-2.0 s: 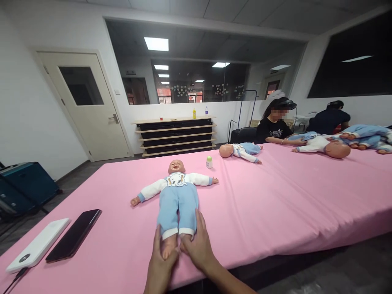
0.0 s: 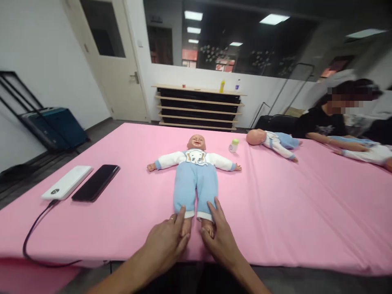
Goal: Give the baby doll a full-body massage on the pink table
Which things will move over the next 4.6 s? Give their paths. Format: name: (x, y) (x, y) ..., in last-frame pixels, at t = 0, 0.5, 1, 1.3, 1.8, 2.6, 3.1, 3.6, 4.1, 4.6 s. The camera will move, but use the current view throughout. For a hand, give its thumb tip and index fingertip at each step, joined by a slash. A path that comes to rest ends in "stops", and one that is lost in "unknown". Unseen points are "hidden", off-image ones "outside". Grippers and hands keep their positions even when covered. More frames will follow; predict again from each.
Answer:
left hand: (185, 233)/(186, 209) (195, 171)/(196, 159) (195, 175)/(197, 165) (198, 170)/(197, 160) (226, 124)/(230, 129) (218, 133)/(227, 138) unknown
right hand: (207, 229)/(209, 202) (201, 173)/(202, 159) (197, 176)/(198, 164) (202, 176)/(202, 164) (229, 154)/(233, 144) (230, 143)/(232, 132) (198, 145)/(204, 135) (196, 145)/(198, 136) (202, 136)/(203, 133) (200, 142)/(201, 137)

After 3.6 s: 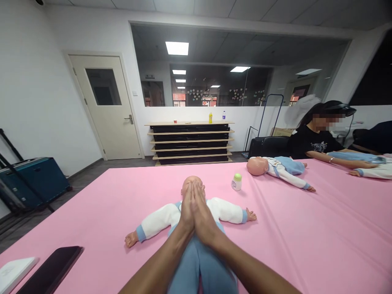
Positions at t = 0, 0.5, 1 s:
left hand: (189, 184)/(201, 179) (188, 183)/(190, 178) (192, 182)/(192, 177)
right hand: (193, 201)/(195, 185) (201, 179)/(201, 175) (199, 184)/(199, 177)

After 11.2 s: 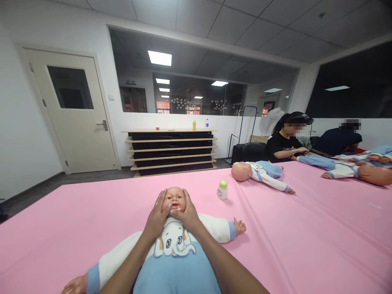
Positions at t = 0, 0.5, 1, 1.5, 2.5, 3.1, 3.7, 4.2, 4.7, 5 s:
left hand: (170, 204)/(165, 191) (173, 211)/(165, 191) (171, 209)/(165, 191) (172, 212)/(164, 191) (172, 208)/(165, 190) (168, 204)/(165, 191) (167, 212)/(164, 192) (170, 216)/(164, 191) (170, 215)/(165, 191) (171, 213)/(165, 191)
right hand: (171, 213)/(183, 190) (176, 211)/(183, 188) (174, 213)/(183, 189) (176, 212)/(182, 189) (177, 211)/(183, 189) (179, 209)/(182, 189) (176, 211)/(182, 189) stops

